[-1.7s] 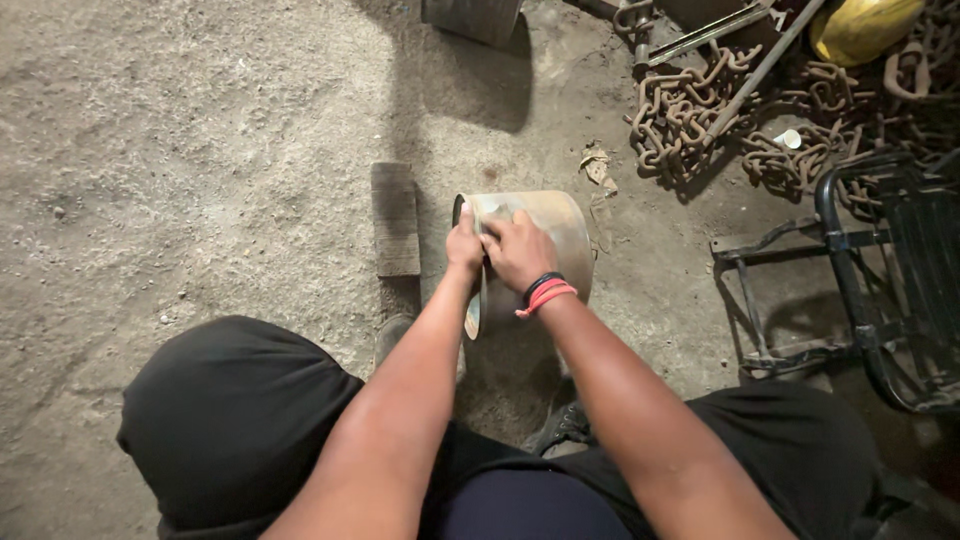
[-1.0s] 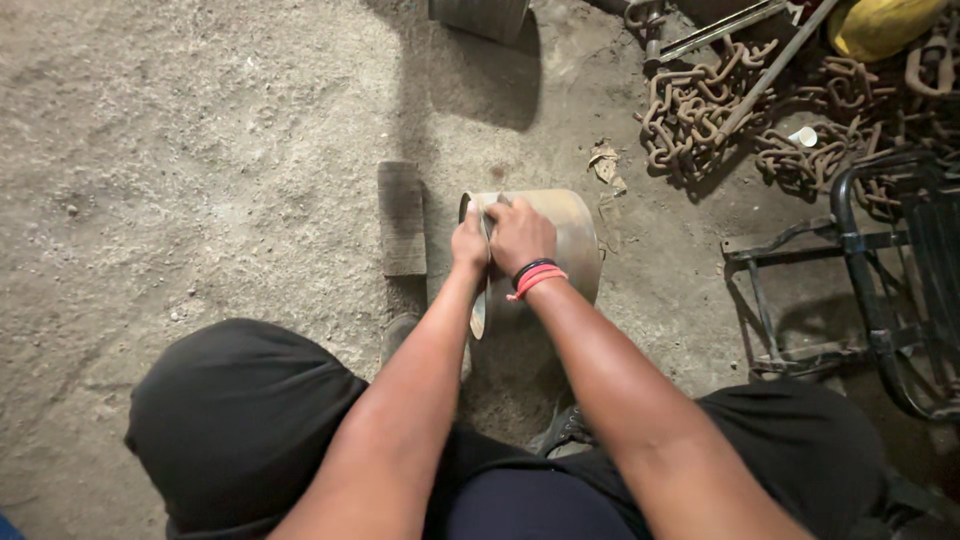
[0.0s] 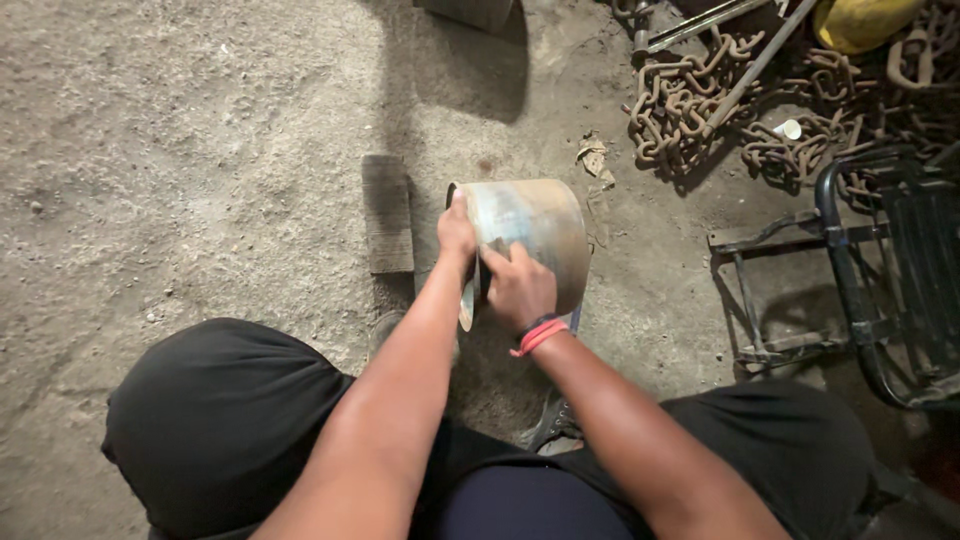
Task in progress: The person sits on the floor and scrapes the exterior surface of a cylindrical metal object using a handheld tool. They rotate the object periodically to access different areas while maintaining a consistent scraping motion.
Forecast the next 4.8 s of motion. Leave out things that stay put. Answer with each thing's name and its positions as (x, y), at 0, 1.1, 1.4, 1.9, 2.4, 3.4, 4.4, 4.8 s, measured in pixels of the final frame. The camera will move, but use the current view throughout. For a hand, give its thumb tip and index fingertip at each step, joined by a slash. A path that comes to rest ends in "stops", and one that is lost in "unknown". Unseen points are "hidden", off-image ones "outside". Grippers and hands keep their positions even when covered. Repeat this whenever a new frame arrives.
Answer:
small abrasive scraping piece: (498, 247) (494, 227) (496, 228) (503, 256) (494, 221) hidden (497, 266) (491, 207)
left hand: (458, 192)/(478, 204) (460, 194)/(473, 204) (462, 198)/(475, 205) (463, 204)/(477, 220) (463, 208)/(475, 225) (467, 209)/(479, 221) stops
right hand: (497, 269)/(482, 252) (490, 246)/(481, 237) (491, 246)/(483, 237) (501, 277)/(488, 267) (491, 242)/(482, 233) (487, 210)/(482, 208) (498, 289)/(481, 269) (487, 225)/(481, 220)

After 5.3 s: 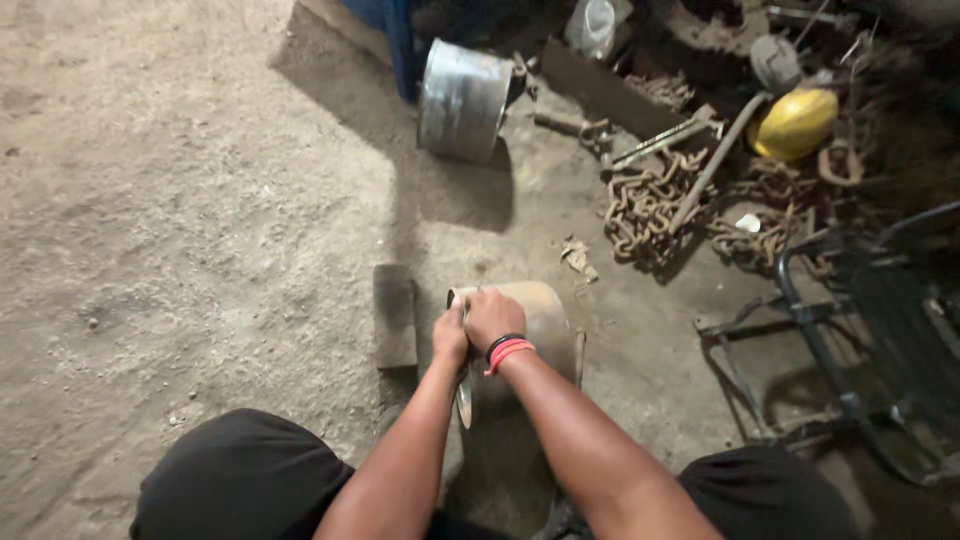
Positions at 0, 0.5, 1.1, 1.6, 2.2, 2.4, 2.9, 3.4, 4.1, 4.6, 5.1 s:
rusty metal cylinder: (513, 348) (517, 336) (517, 328) stops
small abrasive scraping piece: (481, 289) (488, 299) (488, 309) (491, 346) (479, 284) (495, 340) (487, 300) (482, 272) (490, 289) (487, 284) (482, 280)
left hand: (461, 302)/(469, 308) (460, 284)/(470, 298) (458, 280)/(474, 290) (455, 279)/(469, 292) (458, 284)/(467, 295) (457, 279)/(467, 294) (458, 273)/(469, 289) (464, 278)/(472, 289) (464, 274)/(469, 287) (464, 277)/(471, 291) (461, 278)/(470, 300)
right hand: (473, 308)/(473, 306) (482, 318)/(479, 314) (485, 329)/(478, 323) (492, 365)/(480, 348) (478, 300)/(474, 298) (492, 354)/(481, 337) (484, 317)/(475, 311) (480, 287)/(479, 289) (489, 307)/(486, 300) (486, 303)/(487, 302) (479, 292)/(481, 294)

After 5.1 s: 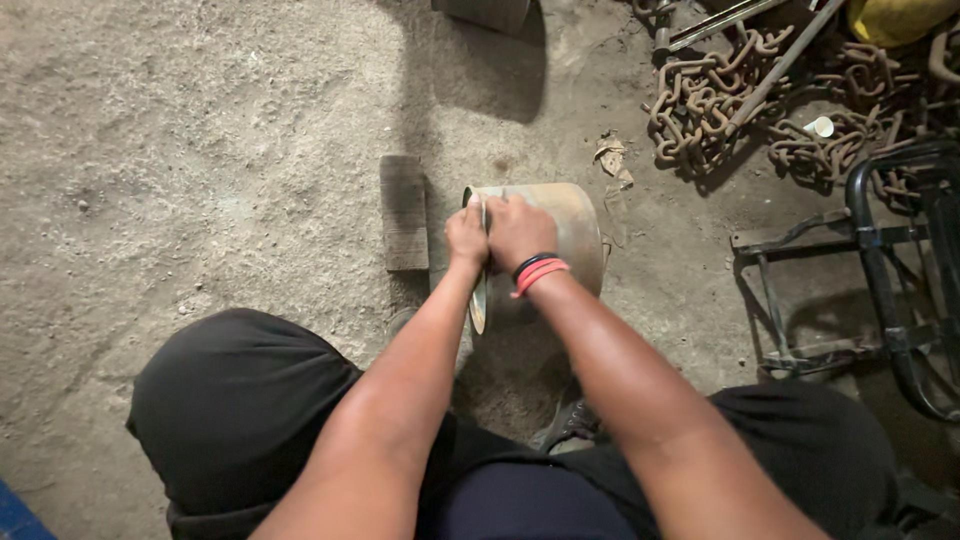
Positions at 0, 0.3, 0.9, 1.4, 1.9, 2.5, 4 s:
right hand: (495, 214)/(496, 216) (560, 185)/(563, 201) (517, 206)/(517, 213) (519, 221)/(518, 220) (524, 216)/(523, 221) (499, 226)/(500, 227) (515, 216)/(517, 217)

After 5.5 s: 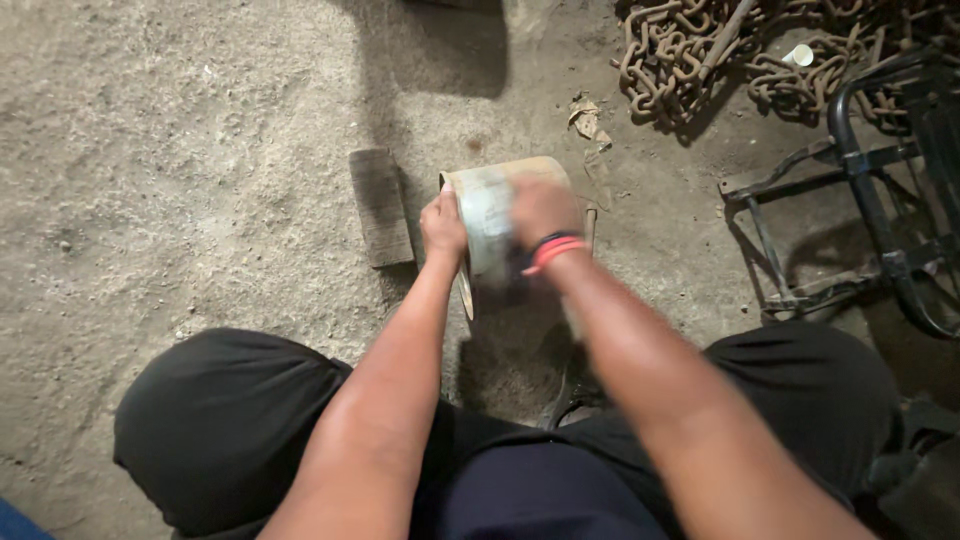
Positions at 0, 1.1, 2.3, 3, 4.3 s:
right hand: (519, 188)/(519, 194) (574, 184)/(570, 187) (498, 186)/(501, 192) (535, 192)/(531, 196) (501, 195)/(499, 201)

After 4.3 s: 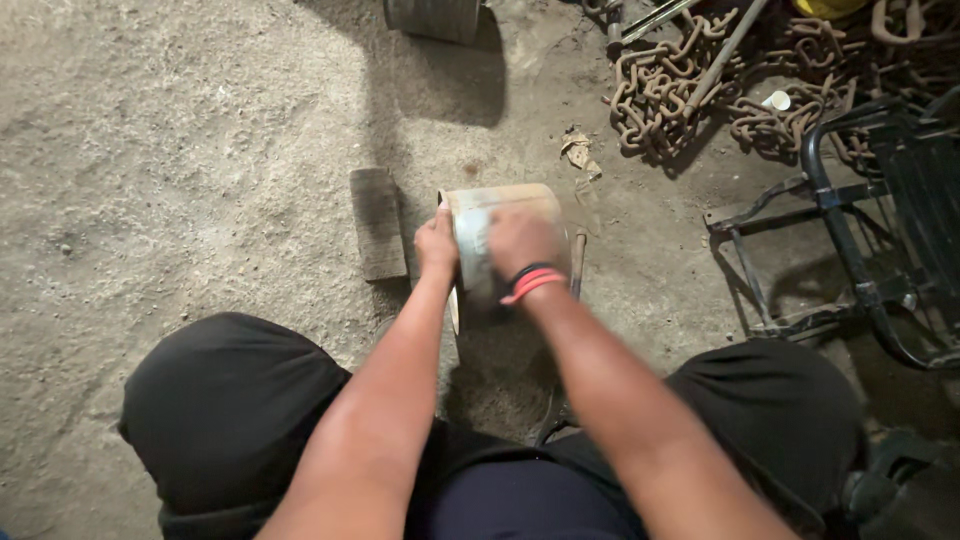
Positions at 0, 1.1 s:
right hand: (498, 218)/(496, 224) (478, 231)/(478, 236)

